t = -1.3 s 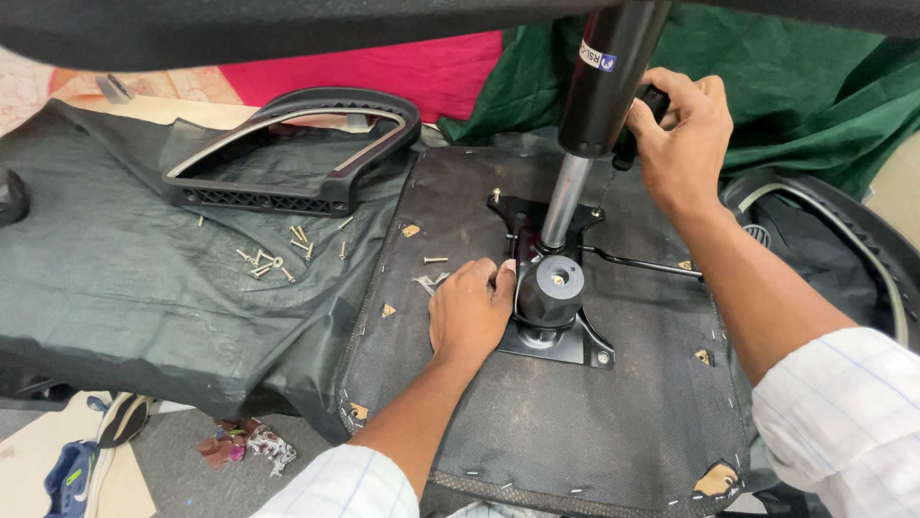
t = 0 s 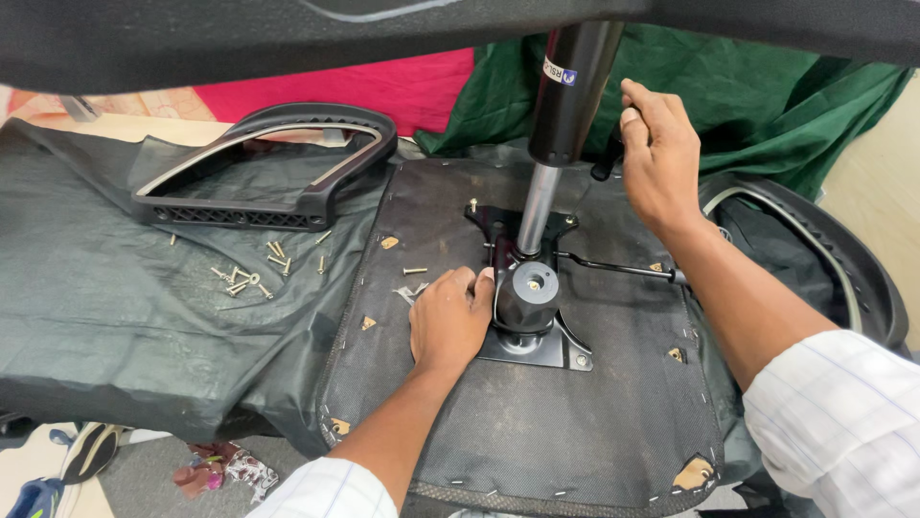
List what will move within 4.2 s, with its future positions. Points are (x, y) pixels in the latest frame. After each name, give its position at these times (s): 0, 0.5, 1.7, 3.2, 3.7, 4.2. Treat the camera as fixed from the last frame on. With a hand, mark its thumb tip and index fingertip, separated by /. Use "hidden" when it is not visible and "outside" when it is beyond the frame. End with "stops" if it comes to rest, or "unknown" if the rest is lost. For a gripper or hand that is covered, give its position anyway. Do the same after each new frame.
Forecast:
black-handled screwdriver: (608, 157) (605, 158) (602, 157) (463, 177) (469, 156) (479, 143)
left hand: (489, 275)/(472, 299) (490, 273)/(471, 298) (489, 273)/(471, 296) (487, 291)/(475, 301) (483, 307)/(474, 316) (473, 323)/(464, 327)
right hand: (624, 118)/(628, 83) (617, 115)/(624, 88) (597, 125)/(607, 82) (455, 185)/(458, 124) (461, 157)/(479, 93) (477, 135)/(497, 81)

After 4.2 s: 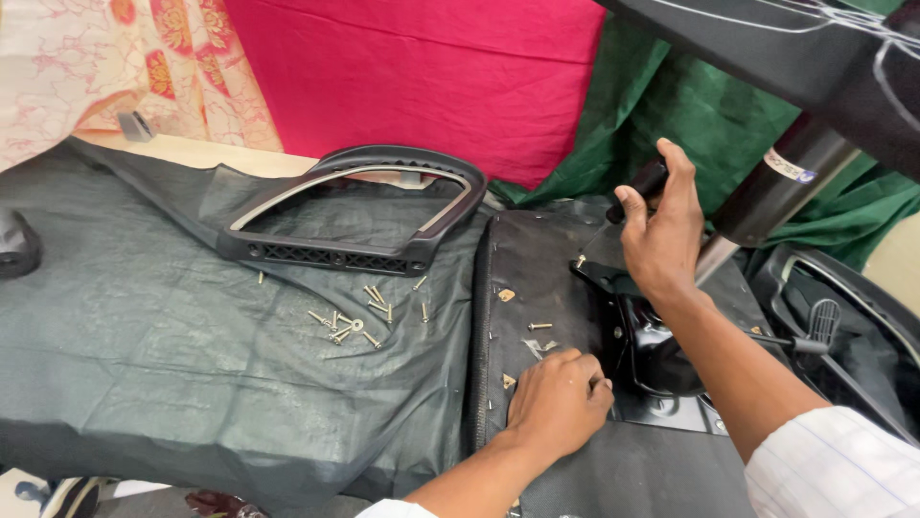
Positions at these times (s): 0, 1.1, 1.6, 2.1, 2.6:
black-handled screwdriver: (628, 200) (642, 196) (644, 207) stops
left hand: (607, 385)/(593, 387) (618, 402)/(606, 401) stops
right hand: (622, 191)/(665, 143) (635, 177)/(664, 136) (642, 187)/(668, 147) (641, 194)/(665, 155) (666, 198)/(678, 148)

